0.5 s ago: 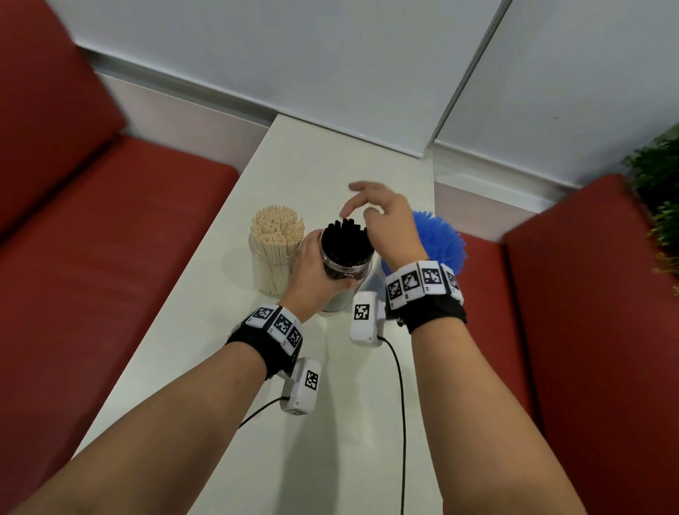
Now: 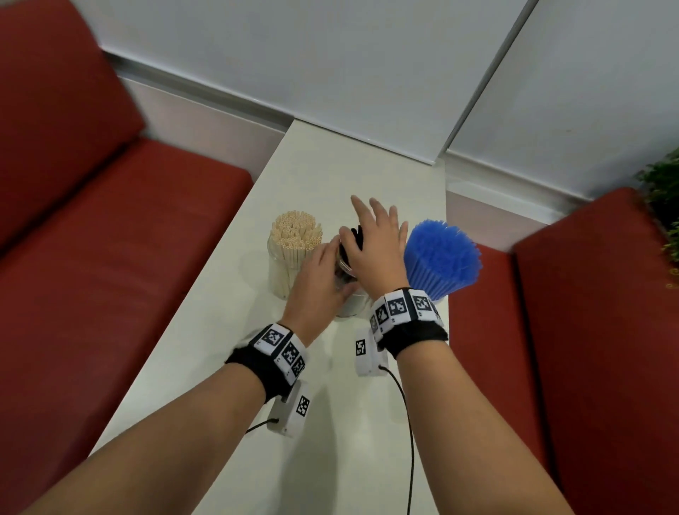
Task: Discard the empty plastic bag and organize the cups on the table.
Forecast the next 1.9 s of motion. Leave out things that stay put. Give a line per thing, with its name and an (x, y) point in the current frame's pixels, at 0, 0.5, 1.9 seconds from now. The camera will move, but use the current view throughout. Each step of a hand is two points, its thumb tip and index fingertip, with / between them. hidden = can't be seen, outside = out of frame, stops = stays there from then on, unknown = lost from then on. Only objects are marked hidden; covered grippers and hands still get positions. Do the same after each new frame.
clear cup of wooden sticks: (293, 253) (285, 235) hidden
left hand: (363, 276)/(341, 235) (297, 247)/(287, 230) (287, 232)/(295, 229)
right hand: (347, 227)/(354, 198) (265, 229)/(293, 207) (267, 238)/(284, 211)

